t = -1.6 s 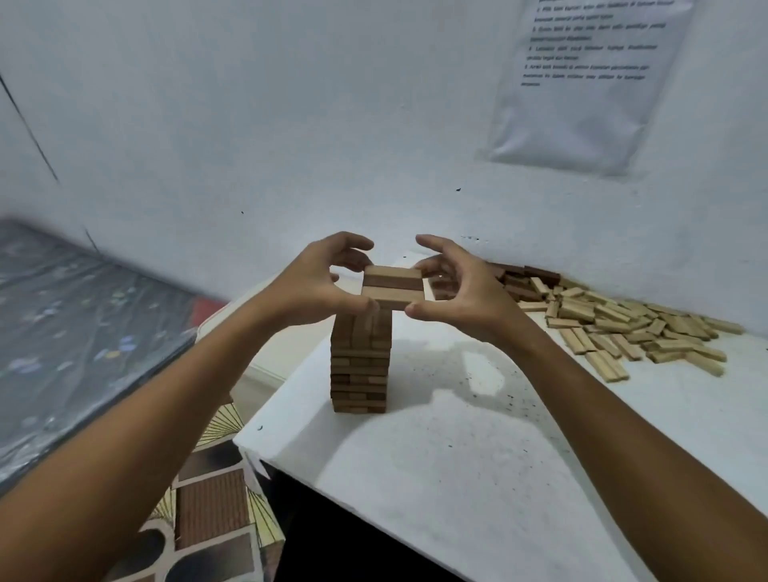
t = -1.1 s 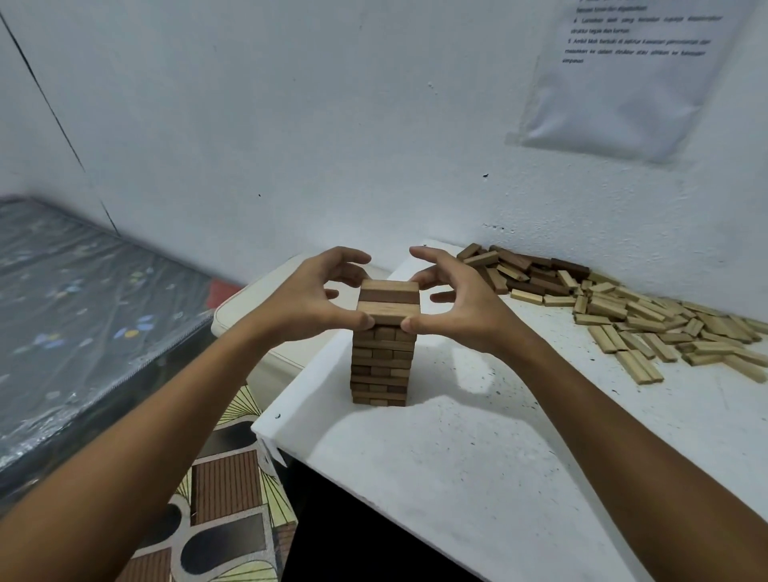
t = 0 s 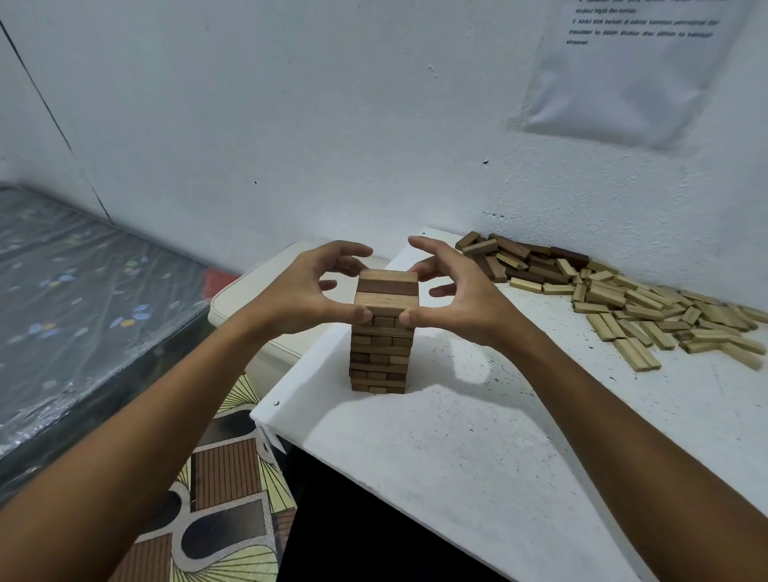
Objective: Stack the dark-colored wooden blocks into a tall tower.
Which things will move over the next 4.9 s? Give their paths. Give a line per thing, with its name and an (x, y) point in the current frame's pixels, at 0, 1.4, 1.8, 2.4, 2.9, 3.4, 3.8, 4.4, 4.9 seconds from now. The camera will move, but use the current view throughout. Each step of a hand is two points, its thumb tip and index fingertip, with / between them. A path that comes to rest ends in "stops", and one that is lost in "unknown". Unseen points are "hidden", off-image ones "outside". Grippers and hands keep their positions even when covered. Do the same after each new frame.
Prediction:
left hand: (372, 316)/(372, 256) (374, 324)/(374, 273) (374, 325)/(374, 274) (365, 357)/(355, 286) (369, 398)/(348, 293) (375, 395)/(351, 282) (373, 395)/(374, 315) (376, 389)/(380, 332) (386, 391)/(393, 330)
right hand: (401, 316)/(406, 239) (392, 327)/(400, 280) (394, 328)/(400, 282) (396, 355)/(422, 280) (394, 397)/(429, 299) (381, 395)/(424, 285) (383, 394)/(404, 303) (382, 387)/(394, 324) (390, 389)/(399, 325)

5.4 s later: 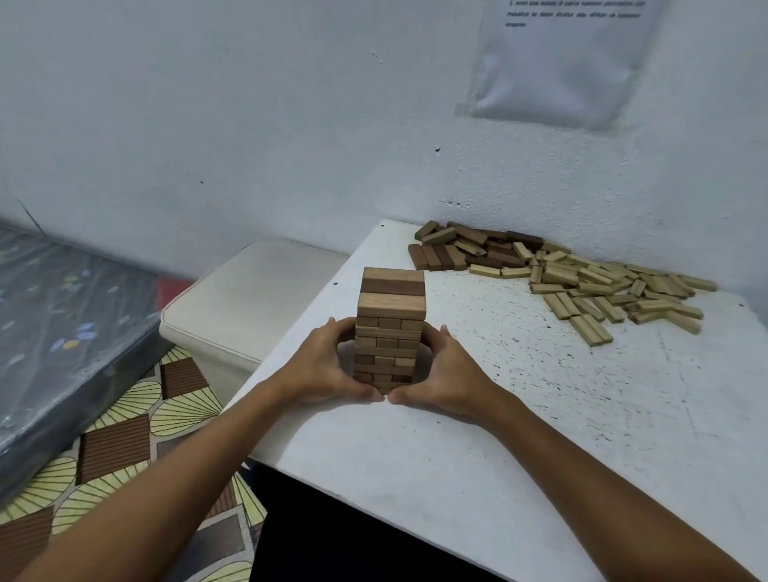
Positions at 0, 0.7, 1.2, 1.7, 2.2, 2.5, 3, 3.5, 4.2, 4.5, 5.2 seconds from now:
row of three tan and brown wooden blocks: (392, 289) (481, 295) (547, 302) (618, 313) (682, 326) (723, 333) (761, 341) outside stops
wooden block tower: (388, 340) (467, 342) (524, 351) (583, 362) (635, 375) (669, 383) (695, 389) (721, 400) stops
left hand: (381, 394)/(384, 332) (456, 396)/(453, 330) (512, 402)/(505, 335) (566, 412)/(560, 343) (608, 424)/(610, 355) (638, 432)/(643, 362) (674, 439)/(683, 366) (698, 448)/(707, 379) (688, 441)/(705, 380) stops
right hand: (386, 394)/(393, 325) (459, 398)/(472, 329) (513, 404)/(533, 335) (566, 414)/(591, 346) (613, 426)/(643, 363) (642, 432)/(680, 372) (667, 437)/(703, 376) (691, 449)/(733, 390) (696, 445)/(728, 387) (705, 439)/(726, 390) (700, 441)/(722, 392)

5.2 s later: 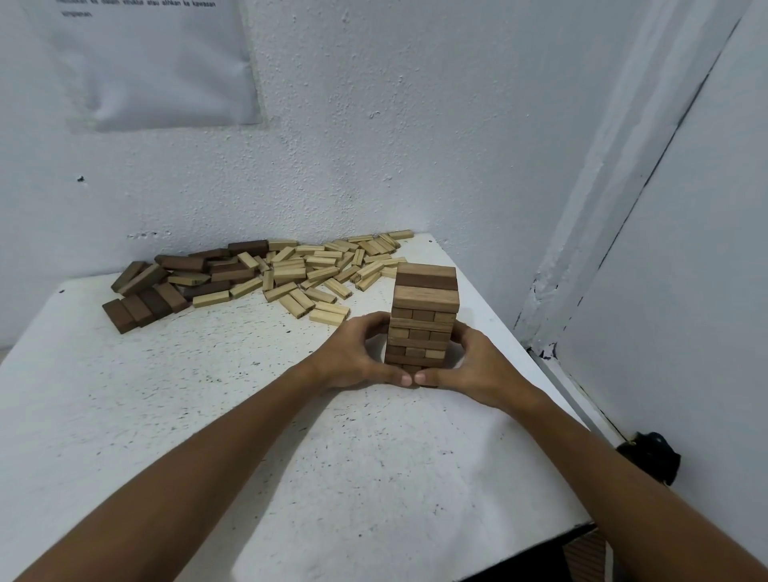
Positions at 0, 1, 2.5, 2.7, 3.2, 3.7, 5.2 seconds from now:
row of three dark brown wooden blocks: (137, 310) (137, 310) (137, 310) (137, 310) (134, 306) (137, 330) (177, 491)
left hand: (406, 380)/(406, 324) (397, 379)/(386, 315) (204, 447)/(209, 406) (168, 416)/(163, 386) (137, 335)/(134, 309) (144, 351)/(140, 320) (166, 548)/(155, 431)
right hand: (415, 377)/(420, 326) (418, 378)/(433, 306) (290, 413)/(281, 384) (230, 384)/(226, 356) (158, 326)/(152, 300) (155, 345)/(153, 319) (189, 530)/(172, 415)

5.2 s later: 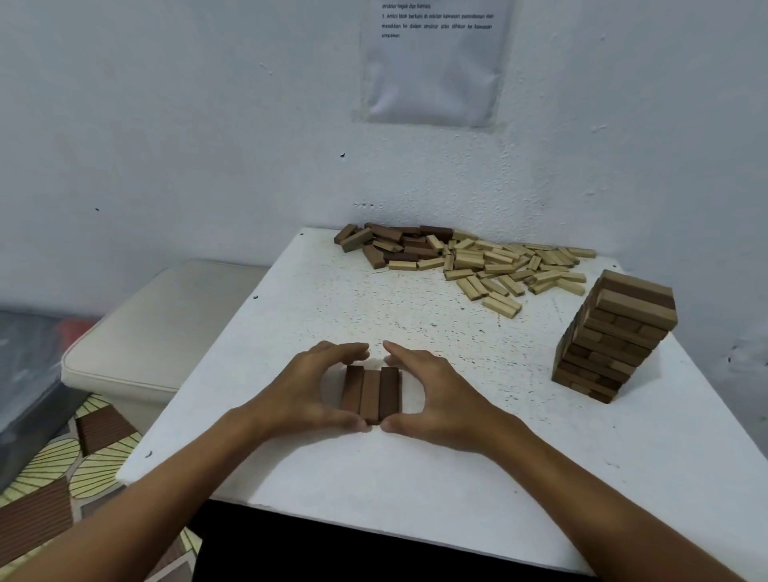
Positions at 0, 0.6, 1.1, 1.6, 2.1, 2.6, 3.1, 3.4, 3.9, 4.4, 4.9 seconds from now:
row of three dark brown wooden blocks: (371, 394) (372, 392) (372, 392) (377, 391) (452, 325) (626, 254) (668, 273) (654, 279) (645, 282) stops
left hand: (367, 426)/(368, 344) (371, 422)/(374, 358) (371, 425)/(373, 347) (374, 424)/(373, 356) (447, 359)/(449, 289) (622, 291)/(629, 210) (651, 298)/(672, 233) (638, 303)/(659, 240) (633, 306)/(650, 246) stops
right hand: (381, 422)/(384, 336) (379, 423)/(379, 343) (377, 426)/(379, 340) (380, 422)/(380, 344) (446, 356)/(453, 279) (620, 283)/(631, 213) (671, 298)/(677, 237) (653, 302)/(665, 241) (641, 308)/(658, 245) (640, 308)/(653, 247) (650, 308)/(654, 244)

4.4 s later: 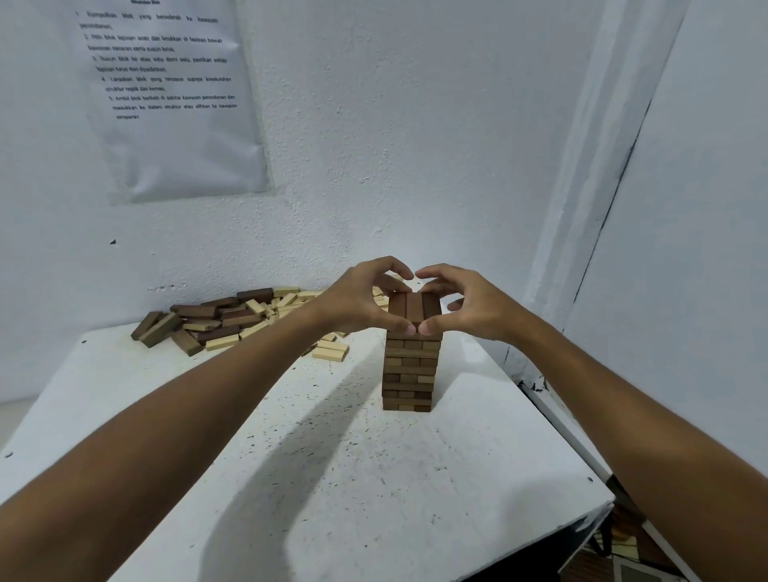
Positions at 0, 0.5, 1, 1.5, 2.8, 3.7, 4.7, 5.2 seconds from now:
left hand: (412, 330)/(410, 279) (413, 332)/(413, 277) (399, 339)/(401, 278) (402, 335)/(401, 279) (372, 307)/(404, 334) (371, 305)/(433, 341) (371, 305)/(431, 341) (361, 303)/(388, 337)
right hand: (419, 328)/(415, 275) (421, 329)/(414, 272) (432, 341)/(428, 271) (430, 338)/(429, 270) (458, 307)/(397, 333) (460, 305)/(397, 330) (458, 307)/(394, 332) (463, 309)/(422, 330)

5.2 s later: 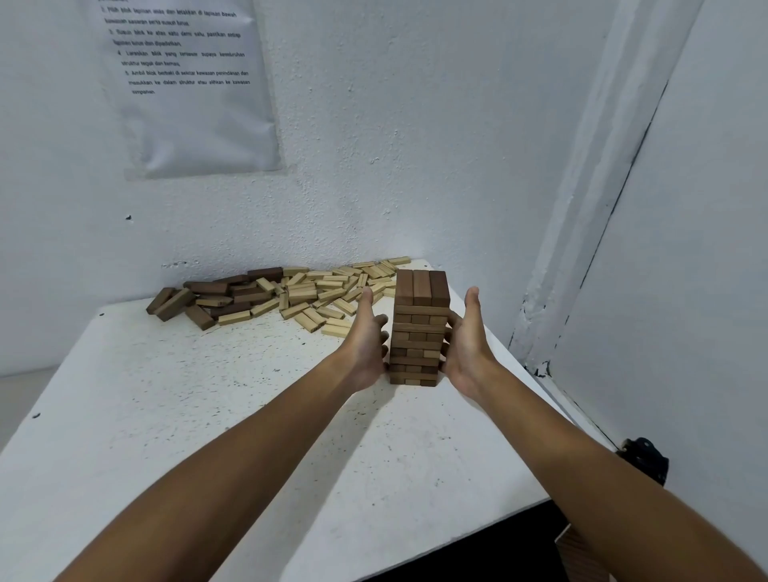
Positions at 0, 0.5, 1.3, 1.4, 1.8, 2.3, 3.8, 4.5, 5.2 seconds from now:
pair of brown wooden blocks: (174, 305) (174, 305) (174, 305) (174, 305) (174, 305) (169, 299) (174, 351) (177, 381) (204, 445)
dark brown wooden block: (199, 317) (199, 317) (199, 317) (199, 317) (199, 317) (193, 312) (233, 325) (202, 374) (234, 434)
left hand: (371, 279)/(396, 315) (372, 284)/(398, 322) (305, 402)/(307, 382) (282, 403)/(281, 384) (206, 374)/(203, 362) (173, 314)/(175, 286) (178, 364)/(184, 360) (186, 395)/(197, 371) (222, 474)/(213, 445)
right hand: (471, 287)/(429, 308) (467, 290)/(410, 314) (337, 420)/(331, 387) (314, 405)/(309, 371) (246, 353)/(245, 326) (197, 324)/(188, 303) (251, 331)/(250, 320) (213, 387)/(196, 369) (249, 438)/(227, 431)

